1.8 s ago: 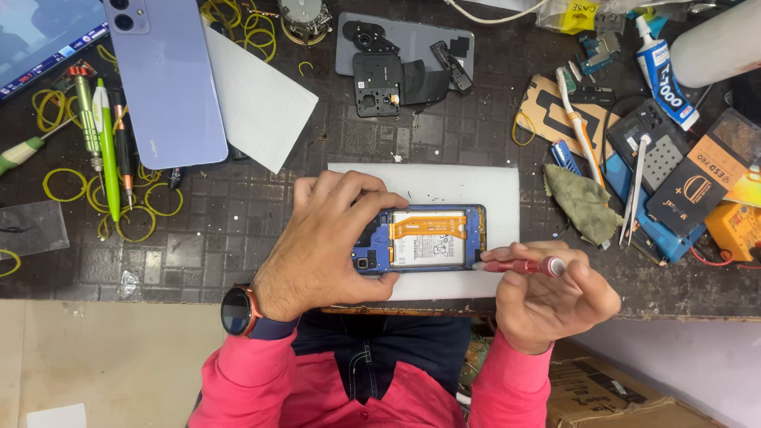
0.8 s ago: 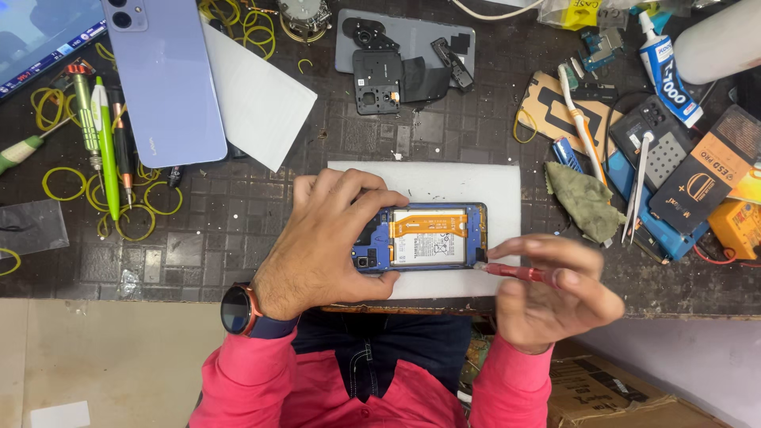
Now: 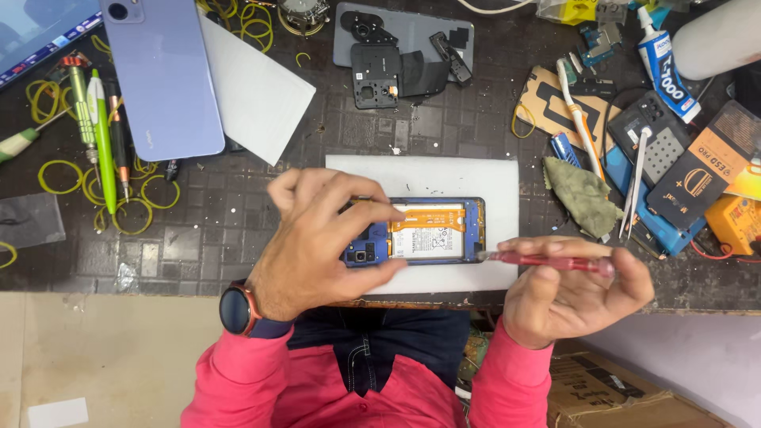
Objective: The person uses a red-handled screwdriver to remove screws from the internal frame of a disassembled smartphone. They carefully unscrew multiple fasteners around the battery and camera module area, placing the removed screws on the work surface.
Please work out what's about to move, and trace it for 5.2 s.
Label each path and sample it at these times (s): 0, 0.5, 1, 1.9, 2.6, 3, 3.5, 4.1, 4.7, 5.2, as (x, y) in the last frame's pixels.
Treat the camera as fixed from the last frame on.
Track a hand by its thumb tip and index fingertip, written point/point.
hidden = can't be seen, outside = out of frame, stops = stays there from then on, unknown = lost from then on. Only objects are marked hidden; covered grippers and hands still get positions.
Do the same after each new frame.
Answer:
red-handled screwdriver: (549, 262) (556, 256) (542, 249) (541, 262) (549, 112) (479, 48) (475, 44) (471, 106) (460, 90) (478, 83)
small black speaker module: (451, 57) (451, 57) (451, 57) (451, 57) (451, 57) (441, 54) (446, 43) (434, 128) (414, 101) (431, 95)
left hand: (398, 264)/(393, 220) (306, 217)/(331, 220) (334, 224)/(344, 224) (461, 274)/(454, 250) (308, 215)/(304, 202) stops
right hand: (548, 263)/(626, 255) (560, 255)/(624, 240) (540, 244)/(591, 234) (546, 266)/(612, 247) (524, 121)/(538, 102) (451, 52)/(469, 44) (444, 55)/(466, 52) (443, 124)/(444, 130) (430, 108)/(432, 118) (447, 100)/(450, 111)

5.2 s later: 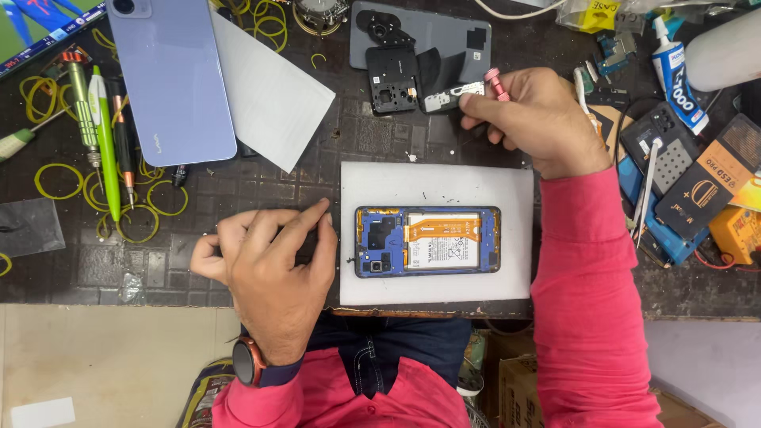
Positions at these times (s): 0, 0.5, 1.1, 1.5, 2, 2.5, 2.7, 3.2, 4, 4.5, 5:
red-handled screwdriver: (499, 87) (513, 41) (592, 69) (573, 258) (561, 264) (562, 264) (561, 269) (547, 258) (550, 262) stops
small black speaker module: (453, 97) (463, 40) (477, 35) stops
right hand: (467, 103)/(468, 113) (482, 43)/(483, 62) (568, 91)/(569, 68) (570, 254)/(591, 242) (544, 259)/(565, 255) (545, 259)/(565, 256) (536, 255)/(565, 258) (521, 246)/(550, 241) (517, 247)/(595, 268) (519, 248)/(586, 271) (526, 250)/(600, 270)

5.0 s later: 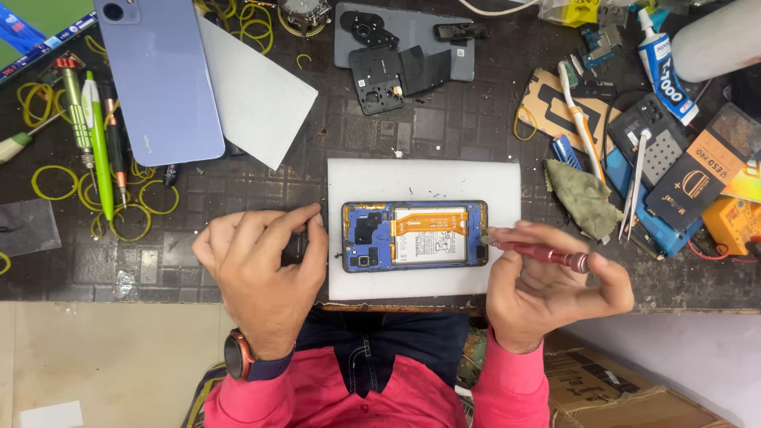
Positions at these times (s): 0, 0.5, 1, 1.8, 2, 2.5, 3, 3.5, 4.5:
left hand: (315, 220)/(312, 209) (316, 219)/(312, 209) (313, 218)/(310, 209) (311, 219)/(308, 211) (311, 218)/(308, 209) (311, 220)/(307, 209) (309, 219)/(305, 209) (289, 217)/(289, 206) (212, 277)/(174, 241)

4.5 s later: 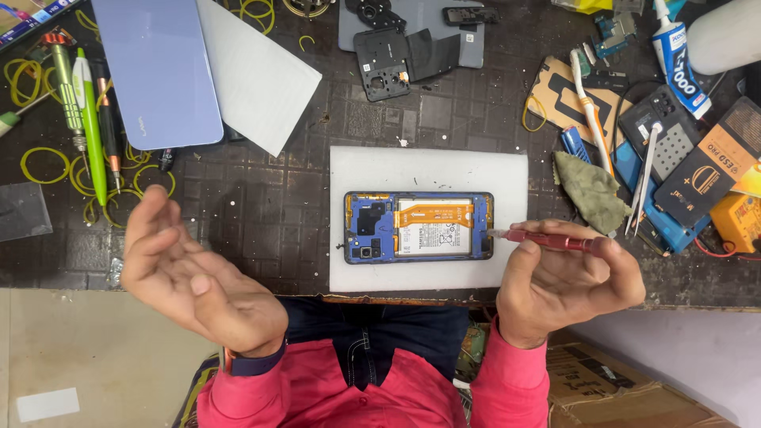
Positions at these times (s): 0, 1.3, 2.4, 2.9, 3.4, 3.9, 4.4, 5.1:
red-handled screwdriver: (547, 240) (545, 240) (580, 243) (561, 233) (552, 240) (550, 240) stops
left hand: (209, 269)/(169, 231) (269, 231)/(266, 224) (328, 213)/(315, 215) (308, 198)/(300, 200) (315, 199)/(305, 205) (314, 205)/(303, 201) (373, 242)/(349, 198) (367, 238)/(350, 197)
right hand: (531, 234)/(601, 249) (522, 236)/(607, 246) (561, 236)/(660, 253) (541, 229)/(621, 236) (532, 235)/(610, 245) (536, 236)/(602, 245) (538, 236)/(604, 243) (528, 236)/(594, 248)

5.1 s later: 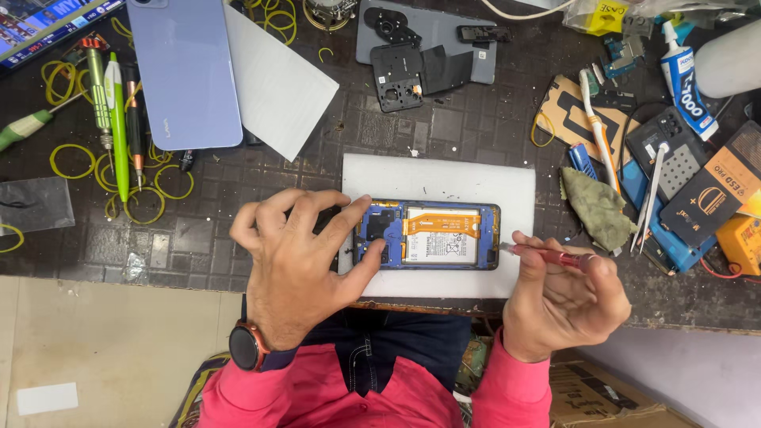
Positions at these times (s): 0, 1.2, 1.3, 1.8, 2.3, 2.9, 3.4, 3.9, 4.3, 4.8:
left hand: (377, 244)/(363, 204) (392, 272)/(361, 202) stops
right hand: (533, 248)/(597, 262) (546, 246)/(614, 267) (550, 251)/(613, 267) (543, 257)/(610, 271) (542, 257)/(605, 271) (534, 246)/(608, 267) (543, 251)/(609, 267) stops

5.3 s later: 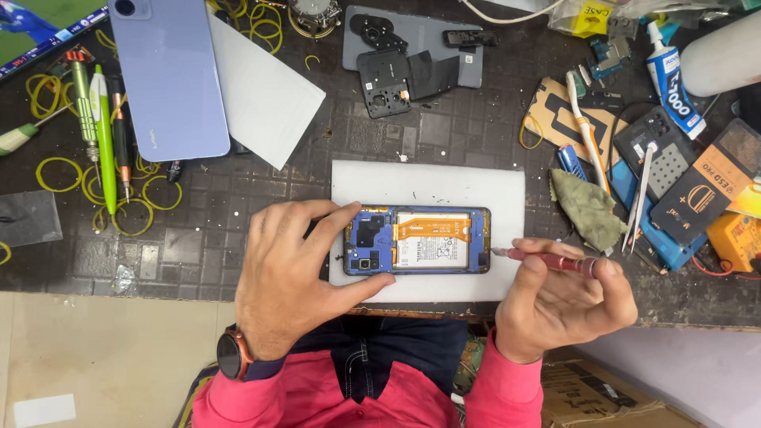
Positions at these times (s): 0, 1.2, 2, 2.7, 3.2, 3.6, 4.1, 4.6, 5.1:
red-handled screwdriver: (547, 260) (558, 255) (548, 253) (538, 256) (540, 245) (543, 245) (547, 243) (547, 247) (551, 248)
left hand: (385, 276)/(353, 209) (408, 275)/(392, 238) (454, 305)/(458, 271) stops
right hand: (536, 251)/(603, 265) (555, 255)/(634, 257) (537, 247)/(595, 261) (529, 251)/(582, 263) (520, 236)/(588, 246) (521, 238)/(593, 249) (525, 237)/(600, 245) (534, 241)/(599, 252) (533, 243)/(598, 253)

